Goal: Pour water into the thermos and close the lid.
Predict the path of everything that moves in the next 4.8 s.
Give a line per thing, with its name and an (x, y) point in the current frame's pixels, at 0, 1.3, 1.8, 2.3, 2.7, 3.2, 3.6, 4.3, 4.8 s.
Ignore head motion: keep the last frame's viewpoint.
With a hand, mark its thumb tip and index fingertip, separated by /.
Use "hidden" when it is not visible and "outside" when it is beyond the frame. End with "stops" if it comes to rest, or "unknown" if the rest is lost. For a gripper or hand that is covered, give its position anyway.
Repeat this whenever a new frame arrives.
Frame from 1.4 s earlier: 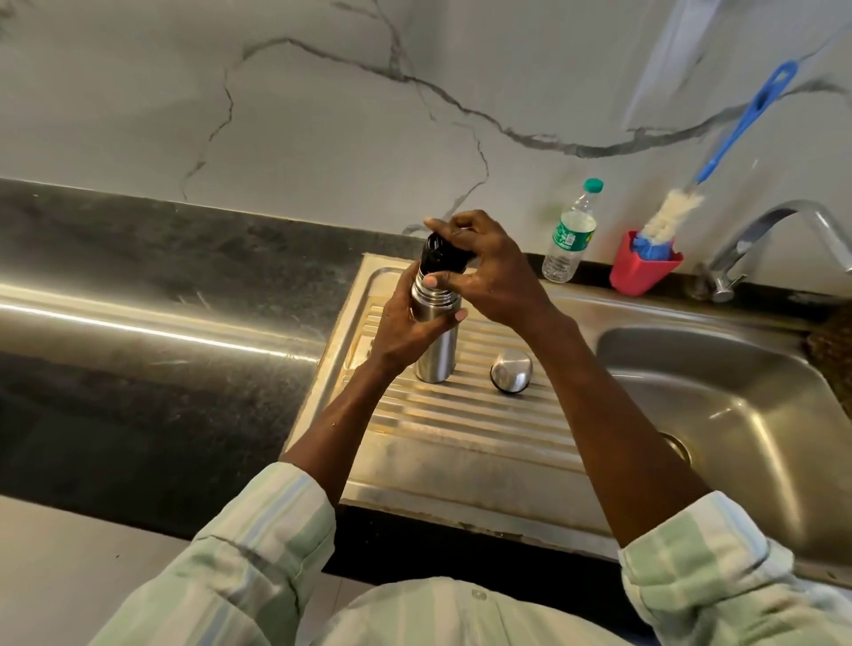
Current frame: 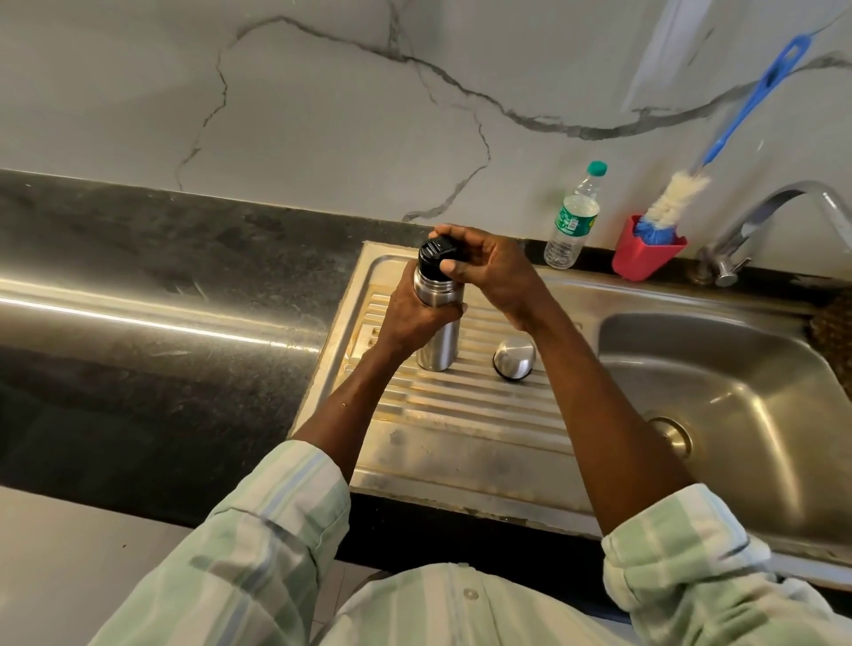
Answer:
left hand: (463, 308)/(438, 262) (463, 305)/(440, 268) (463, 308)/(439, 267) (460, 310)/(439, 267) (463, 310)/(440, 266) (465, 305)/(437, 269) (464, 311)/(439, 263) (468, 303)/(441, 270) (456, 349)/(440, 353)
right hand: (444, 269)/(443, 234) (422, 276)/(444, 241) (427, 278)/(435, 243) (429, 272)/(425, 244) (431, 279)/(428, 241) (424, 272)/(434, 240) (436, 281)/(426, 243) (421, 274)/(443, 234) (522, 316)/(528, 305)

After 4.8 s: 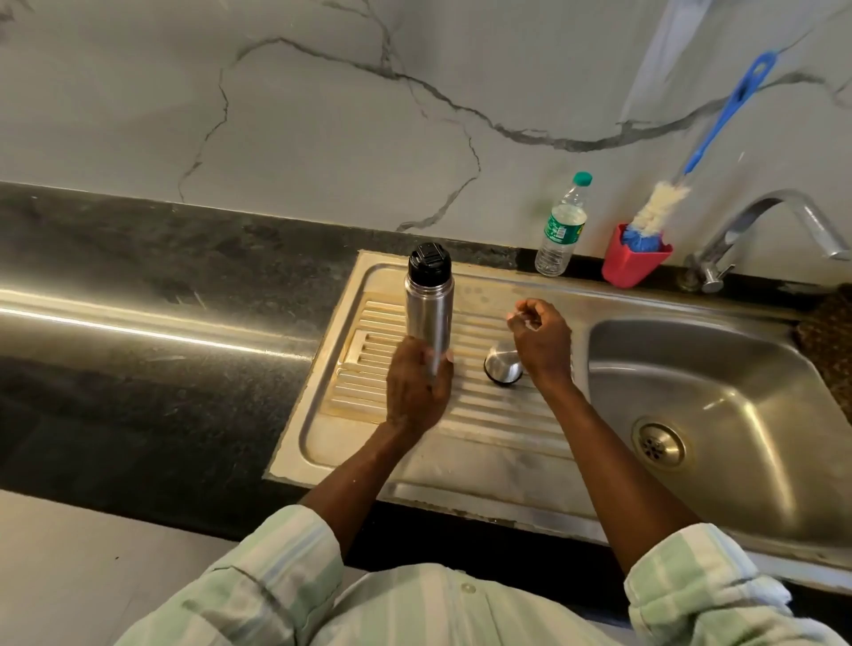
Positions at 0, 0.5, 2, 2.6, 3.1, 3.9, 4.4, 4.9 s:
steel thermos cup lid: (502, 364) (500, 345) (421, 259) (420, 258) (415, 257) (419, 254) stops
left hand: (445, 351)/(429, 355) (443, 359)/(421, 343) (453, 317)/(423, 282) stops
right hand: (509, 318)/(516, 309) (486, 353)/(508, 324) (409, 283)/(441, 233) (401, 279)/(421, 225) (392, 279)/(428, 230) (415, 273)/(439, 234) (419, 274)/(437, 228) (413, 280)/(433, 243)

